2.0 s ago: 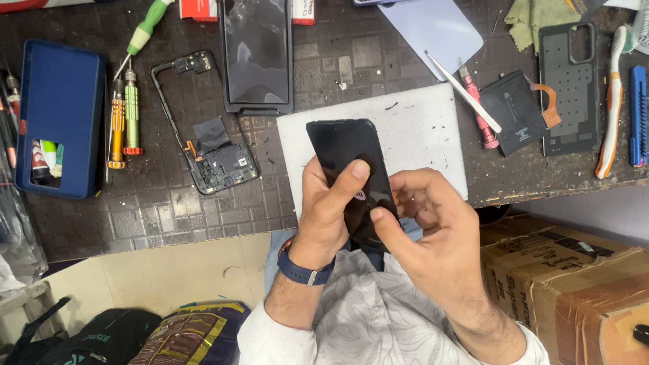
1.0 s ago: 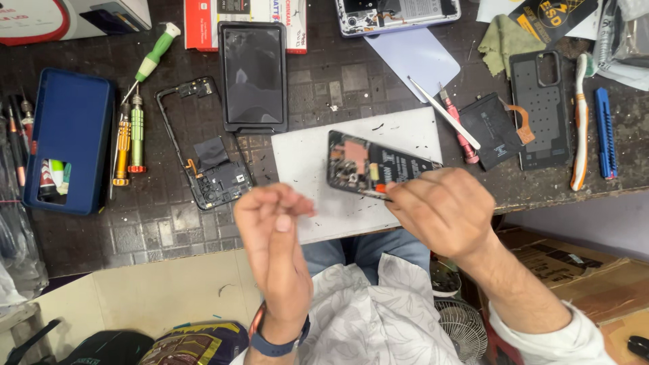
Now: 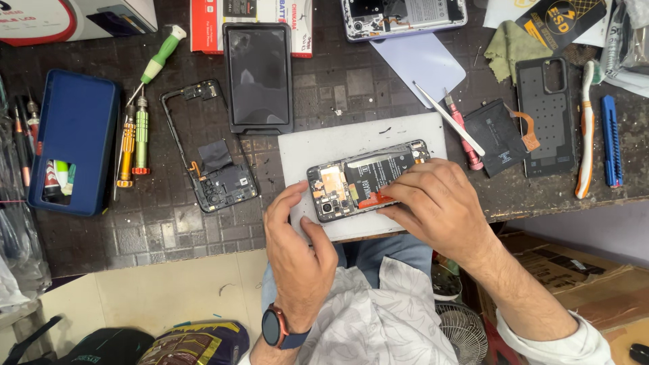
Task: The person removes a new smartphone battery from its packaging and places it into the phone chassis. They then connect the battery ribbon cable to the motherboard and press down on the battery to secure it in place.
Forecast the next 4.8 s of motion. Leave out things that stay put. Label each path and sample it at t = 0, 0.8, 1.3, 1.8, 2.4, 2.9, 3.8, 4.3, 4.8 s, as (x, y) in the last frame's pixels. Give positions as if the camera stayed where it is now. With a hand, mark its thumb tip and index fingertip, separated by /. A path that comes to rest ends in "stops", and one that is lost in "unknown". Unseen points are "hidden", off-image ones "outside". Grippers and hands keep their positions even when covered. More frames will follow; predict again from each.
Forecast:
left hand: (305, 219)/(294, 193) (334, 219)/(314, 175) (374, 184)/(372, 152) (375, 194)/(370, 156) (374, 198)/(365, 160) (386, 211)/(360, 169) (356, 191)/(362, 167) (347, 196)/(362, 166) (339, 202)/(332, 182)
right hand: (378, 211)/(387, 187) (377, 220)/(386, 176) (384, 196)/(386, 149) (386, 203)/(388, 153) (402, 190)/(393, 150) (422, 201)/(448, 154) (405, 195)/(431, 173) (379, 230)/(380, 200) (380, 236)/(392, 209)

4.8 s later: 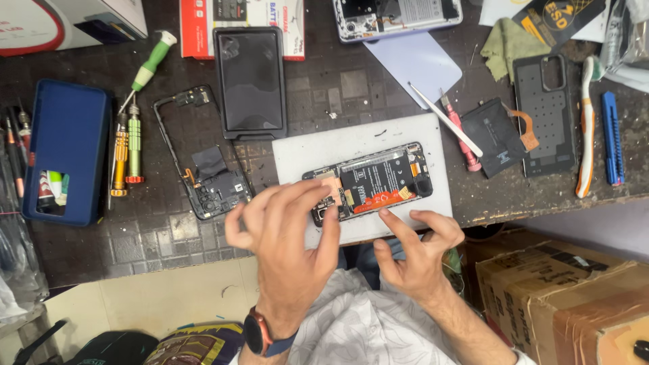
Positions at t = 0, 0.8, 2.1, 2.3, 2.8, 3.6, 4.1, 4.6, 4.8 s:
black phone midframe with camera cover: (203, 153) (203, 153) (199, 153) (185, 157) (163, 162) (368, 198) (367, 200) (362, 195) (364, 194)
left hand: (333, 210)/(325, 190) (247, 231)/(232, 220) (246, 202)/(167, 193) (226, 209)/(155, 200) (180, 244)/(155, 211) (295, 303)/(312, 214) (291, 265)/(320, 193) (281, 191)/(299, 176) (298, 197)/(288, 175)
right hand: (376, 241)/(388, 214) (400, 222)/(414, 187) (403, 221)/(417, 189) (403, 221)/(418, 188) (400, 220)/(416, 187) (392, 200)/(480, 194) (377, 188)/(403, 174) (381, 222)/(390, 155) (384, 224)/(390, 158)

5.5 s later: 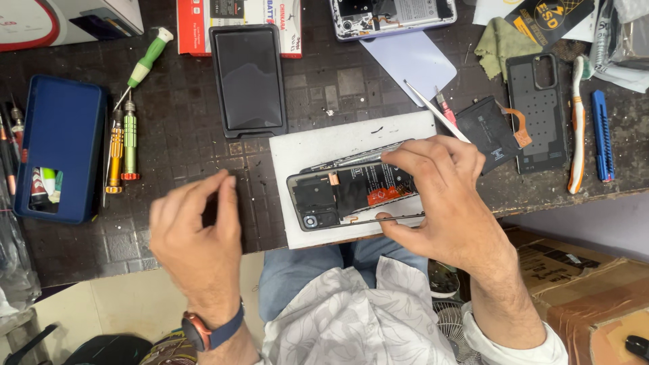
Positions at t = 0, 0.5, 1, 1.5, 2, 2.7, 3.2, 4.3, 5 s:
black phone midframe with camera cover: (365, 195) (366, 199) (365, 205) (379, 191) (376, 195) (390, 199) (391, 201) (391, 225) (397, 215)
left hand: (235, 181)/(225, 177) (286, 197)/(262, 173) (313, 196)/(306, 187) (233, 196)/(202, 179) (347, 246)/(299, 161) (365, 254)/(317, 163) (368, 271)/(350, 185) (330, 208)/(329, 207) (333, 227)/(336, 207)
right hand: (384, 221)/(388, 158) (381, 221)/(385, 164) (388, 227)/(385, 170) (391, 226)/(399, 156) (392, 240)/(392, 156) (410, 240)/(410, 209) (414, 224)/(369, 196) (410, 219)/(404, 182) (424, 244)/(430, 233)

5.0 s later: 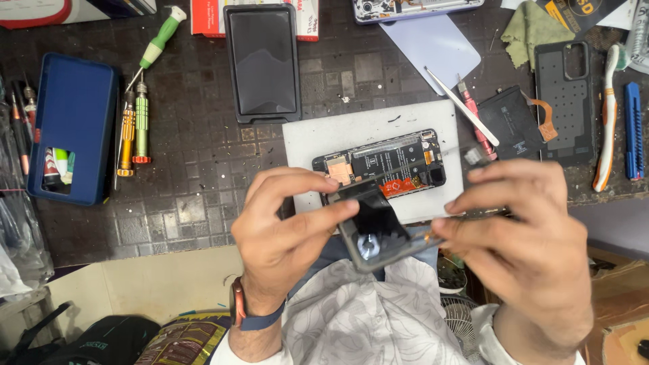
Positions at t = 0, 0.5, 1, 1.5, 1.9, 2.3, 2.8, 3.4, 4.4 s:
black phone midframe with camera cover: (411, 208) (422, 204) (413, 197) (415, 191) (397, 191) (385, 168) (382, 167) (382, 164) (380, 161)
left hand: (342, 218)/(348, 198) (343, 213)/(344, 208) (355, 209)/(387, 193) (382, 235)/(416, 216) (342, 203)/(354, 191) (327, 190)/(336, 172) stops
right hand: (437, 239)/(446, 228) (426, 248)/(441, 242) (423, 240)/(425, 234) (420, 246)/(427, 239) (411, 209)/(415, 198) (385, 194)/(389, 174) (371, 198)/(372, 187) (361, 202)/(369, 189) (362, 201)/(366, 189)

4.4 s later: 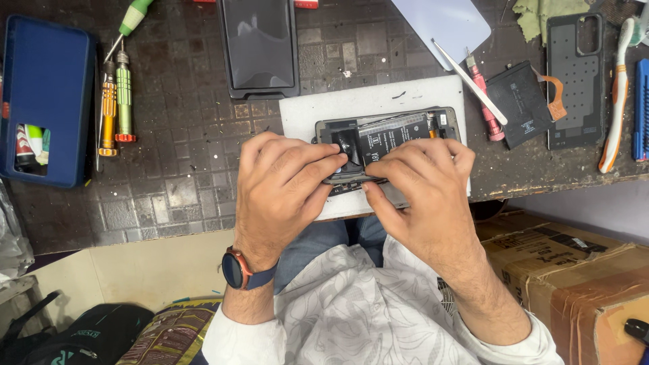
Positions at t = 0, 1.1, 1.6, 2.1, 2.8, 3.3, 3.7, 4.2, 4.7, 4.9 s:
left hand: (330, 176)/(339, 158) (325, 177)/(337, 156) (321, 175)/(336, 158) (318, 175)/(335, 160) (319, 169)/(330, 154) (316, 170)/(331, 153) (321, 173)/(330, 160) stops

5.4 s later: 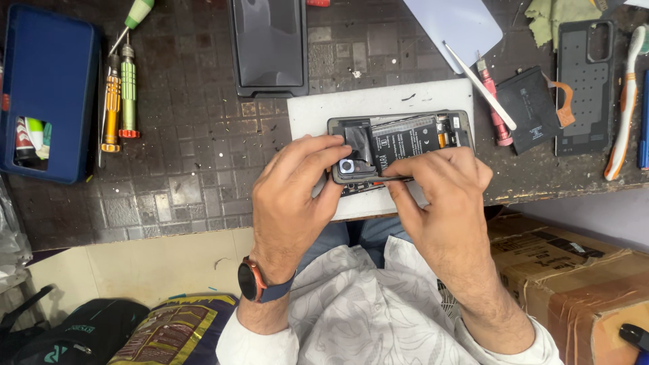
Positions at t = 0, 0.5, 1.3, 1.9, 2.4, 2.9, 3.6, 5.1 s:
opened black smartphone with exposed battery: (390, 154) (390, 154) (393, 163) (389, 166) (390, 164) (392, 164) (400, 147) (400, 164)
black phone midframe with camera cover: (401, 147) (395, 145) (394, 160) (387, 158) (394, 154) (394, 153) (412, 158) (402, 152)
left hand: (340, 171)/(343, 148) (352, 203)/(302, 122) (344, 206)/(340, 176) (359, 219)/(349, 190) (356, 216)/(351, 184) (357, 206)/(357, 177) (341, 194)/(351, 178) (348, 208)/(355, 182)
right hand: (387, 186)/(389, 173) (386, 186)/(386, 172) (379, 191)/(390, 160) (380, 195)/(394, 159) (377, 193)/(398, 168) (376, 193)/(393, 170) (379, 195)/(390, 165) (381, 198)/(391, 183)

